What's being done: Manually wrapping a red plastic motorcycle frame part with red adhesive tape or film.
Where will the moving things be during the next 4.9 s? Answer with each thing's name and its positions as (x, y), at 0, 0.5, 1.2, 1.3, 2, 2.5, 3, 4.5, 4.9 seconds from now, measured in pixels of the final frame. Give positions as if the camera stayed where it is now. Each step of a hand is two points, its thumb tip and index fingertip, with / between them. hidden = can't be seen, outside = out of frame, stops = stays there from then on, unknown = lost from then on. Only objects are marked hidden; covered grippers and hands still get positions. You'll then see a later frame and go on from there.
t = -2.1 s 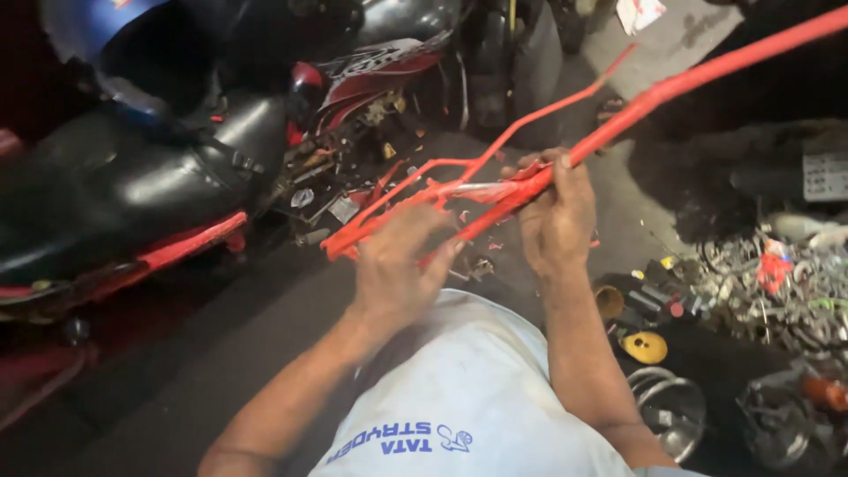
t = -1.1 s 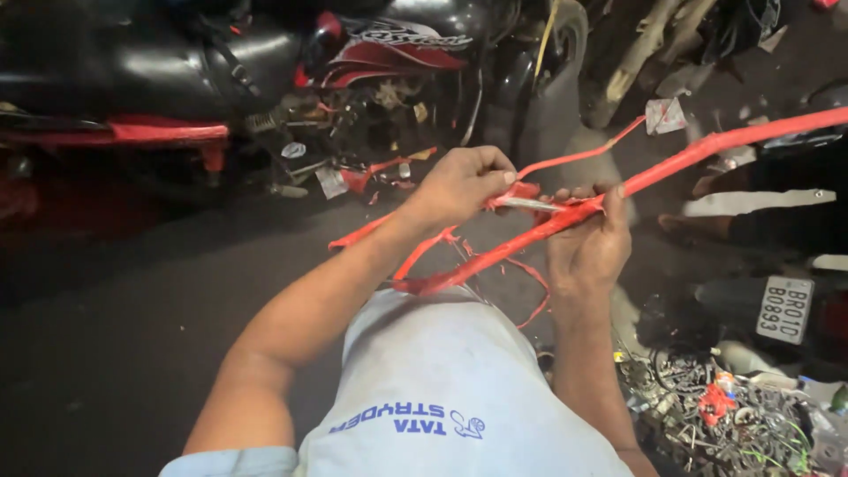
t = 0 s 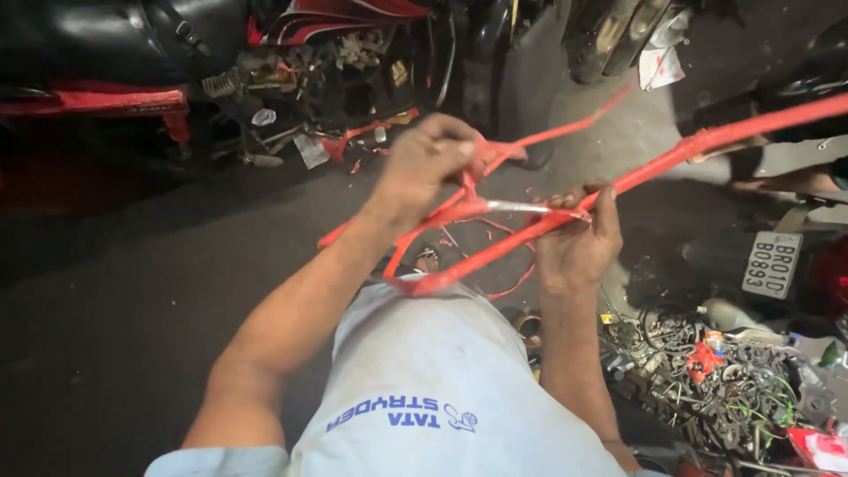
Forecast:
red-wrapped chrome motorcycle guard frame: (510, 232) (500, 208) (504, 216) (508, 216) (471, 217) (442, 214) (428, 192) stops
short red plastic wrap strip: (485, 159) (436, 183) (476, 179) (480, 175) (437, 178) (390, 177) (435, 132) (402, 133) (362, 31)
left hand: (477, 161)/(481, 157) (427, 217)/(429, 210) (487, 188)/(494, 176) (491, 190)/(493, 175) (457, 182)/(454, 171) (441, 169)/(450, 173) (402, 155)/(415, 123) (384, 180)/(367, 135) (371, 58)/(378, 30)
right hand: (615, 190)/(591, 187) (643, 164)/(616, 170) (662, 169)/(631, 178) (647, 174)/(623, 179) (496, 155)/(506, 179) (478, 155)/(490, 186) (513, 150)/(508, 179) (489, 147)/(483, 174) (486, 156)/(476, 172)

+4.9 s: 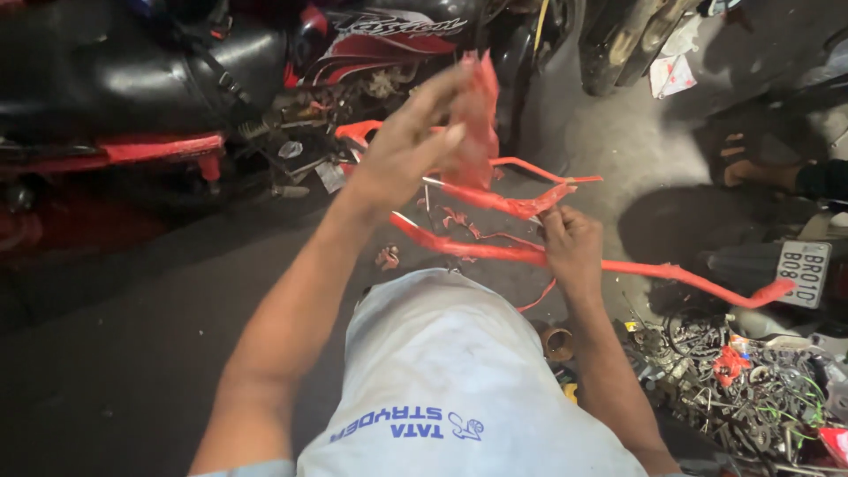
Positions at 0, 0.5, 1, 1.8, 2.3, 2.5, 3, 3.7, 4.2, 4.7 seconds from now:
red-wrapped chrome motorcycle guard frame: (490, 238) (499, 241) (489, 244) (502, 245) (491, 248) (485, 244) (468, 243) (523, 255) (511, 246) (510, 267)
short red plastic wrap strip: (474, 133) (481, 206) (474, 116) (503, 233) (334, 148) (269, 271) (349, 273) (349, 273) hidden hidden
long red plastic wrap strip: hidden hidden hidden hidden (550, 281) (573, 289) (582, 297) (555, 302) (532, 258) (531, 277)
left hand: (462, 140)/(464, 110) (461, 237)/(431, 186) (480, 120)/(469, 73) (483, 221)/(484, 222) (302, 149)/(296, 135) (257, 256)/(249, 249) (390, 190)/(368, 160) (491, 277)/(506, 253) (485, 255)/(488, 242) (499, 283)/(504, 256)
right hand: (550, 208)/(538, 222) (553, 214)/(546, 234) (539, 217)/(534, 236) (540, 215)/(545, 236) (559, 228)/(562, 254) (593, 230)/(590, 254) (617, 237)/(608, 261) (577, 246)/(568, 266) (550, 278)/(575, 273) (536, 270)/(562, 248)

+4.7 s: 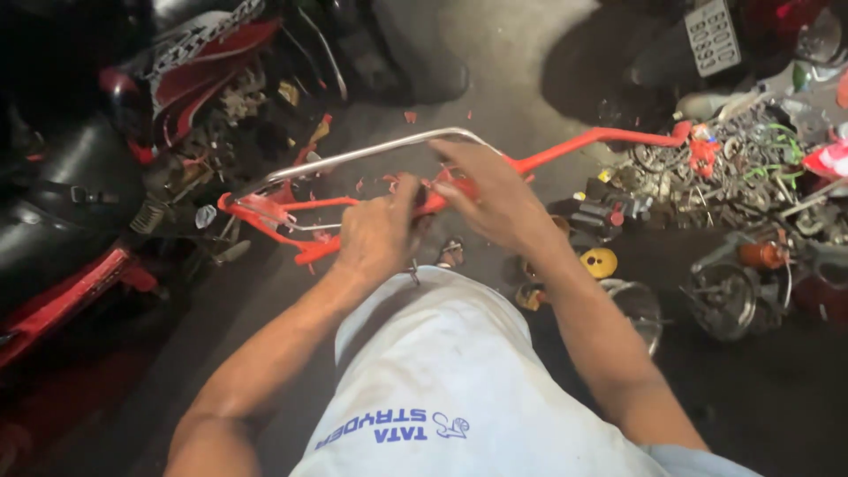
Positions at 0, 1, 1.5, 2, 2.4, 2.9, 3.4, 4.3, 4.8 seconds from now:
red-wrapped chrome motorcycle guard frame: (427, 196) (462, 186) (440, 165) (438, 185) (428, 177) (432, 183) (412, 217) (372, 189) (399, 210)
long red plastic wrap strip: (450, 192) (463, 190) (446, 180) (456, 210) (436, 179) (438, 225) (485, 205) (435, 231) (397, 185)
left hand: (430, 216)/(417, 188) (469, 207)/(442, 158) (429, 191)/(420, 152) (454, 210)/(433, 150) (423, 201)/(419, 177) (428, 206)/(409, 173) (400, 258)/(394, 216) (372, 225)/(346, 219) (397, 245)/(377, 221)
right hand: (447, 183)/(459, 148) (447, 153)/(470, 181) (459, 209)/(465, 176) (439, 154)/(440, 150) (516, 139)/(511, 131) (440, 235)/(441, 237) (480, 210)/(471, 222) (470, 250)/(473, 227) (436, 258)/(427, 234)

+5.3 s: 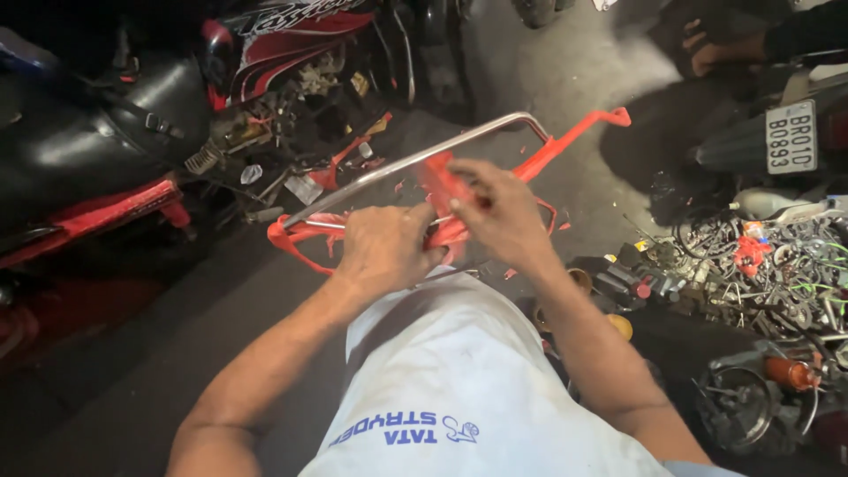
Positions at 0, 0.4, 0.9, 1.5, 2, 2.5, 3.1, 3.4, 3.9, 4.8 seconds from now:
red-wrapped chrome motorcycle guard frame: (444, 219) (422, 178) (430, 168) (447, 201) (465, 206) (470, 201) (515, 133) (481, 166) (515, 144) (495, 195)
long red plastic wrap strip: (444, 186) (451, 219) (459, 224) (479, 265) (499, 271) (470, 250) (427, 187) (410, 212) (470, 197) (454, 229)
left hand: (441, 249)/(424, 230) (416, 202)/(395, 194) (434, 149)/(423, 156) (480, 218)/(464, 216) (434, 195)/(433, 200) (466, 223)/(469, 219) (379, 292)/(380, 235) (458, 179)/(437, 138) (411, 277)/(417, 247) (469, 212)/(470, 201)
right hand: (453, 200)/(458, 170) (487, 305)/(482, 295) (478, 303)/(464, 264) (497, 245)/(495, 121) (519, 219)/(556, 139) (503, 238)/(551, 149) (557, 188)/(654, 126) (526, 213)/(613, 139) (554, 209)/(638, 151) (541, 241)/(608, 181)

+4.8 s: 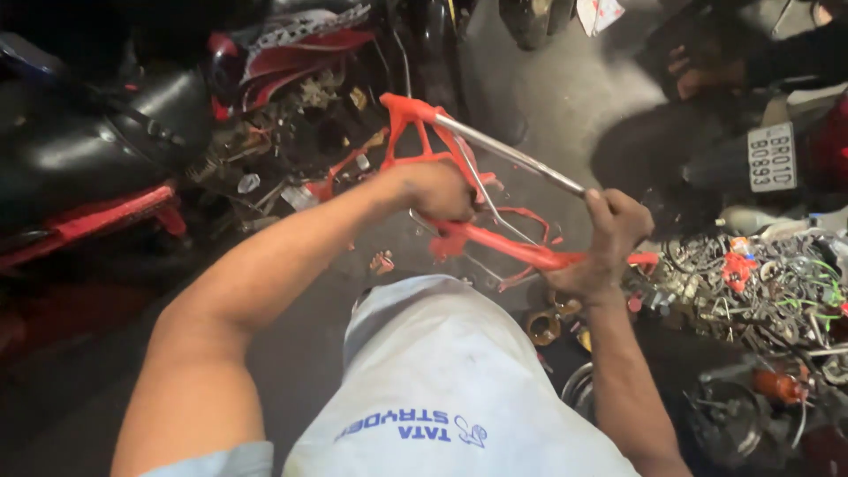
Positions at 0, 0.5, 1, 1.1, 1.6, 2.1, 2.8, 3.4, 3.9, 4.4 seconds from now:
red-wrapped chrome motorcycle guard frame: (488, 205) (513, 161) (590, 135) (584, 133) (487, 204) (520, 168) (524, 173) (491, 187) (469, 192) (488, 189)
long red plastic wrap strip: (448, 238) (437, 190) (438, 212) (434, 223) (410, 228) (417, 196) (403, 224) (423, 234) (447, 235) (477, 237)
left hand: (462, 222)/(464, 213) (405, 268)/(424, 178) (316, 270)/(304, 250) (334, 281)/(323, 261) (491, 192)/(470, 180) (371, 246)/(385, 153) (331, 214)/(311, 167) (468, 150)/(461, 151) (469, 214)/(445, 192) (470, 252)/(473, 207)
right hand: (531, 251)/(594, 193) (559, 224)/(646, 184) (619, 204)/(716, 180) (620, 212)/(714, 186) (543, 242)/(598, 206) (560, 228)/(648, 194) (569, 227)/(662, 190) (566, 272)/(643, 173) (527, 184)/(538, 174) (560, 152)/(574, 158)

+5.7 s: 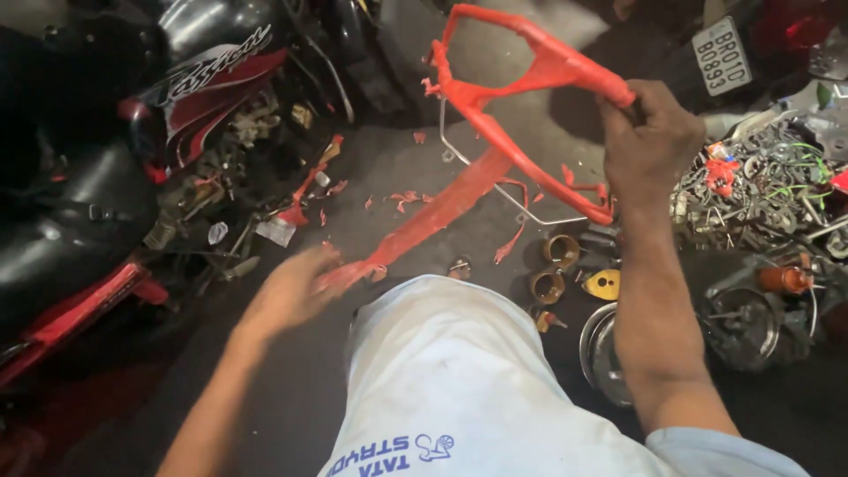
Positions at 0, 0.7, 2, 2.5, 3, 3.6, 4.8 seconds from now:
red-wrapped chrome motorcycle guard frame: (517, 119) (432, 171) (510, 141) (504, 145) (442, 176) (476, 158) (455, 202)
long red plastic wrap strip: (424, 223) (445, 236) (325, 258) (470, 183) (439, 231) (354, 237) (421, 240)
left hand: (344, 292)/(342, 258) (461, 209)/(466, 203) (193, 322)/(182, 318) (459, 239)/(462, 206) (498, 211)/(506, 186) (241, 301)/(198, 228) (450, 209)/(461, 204)
right hand: (604, 98)/(618, 95) (500, 146)/(495, 132) (623, 117)/(626, 112) (597, 123)/(604, 122) (508, 144)/(516, 139) (579, 111)/(587, 112) (566, 141)/(575, 144)

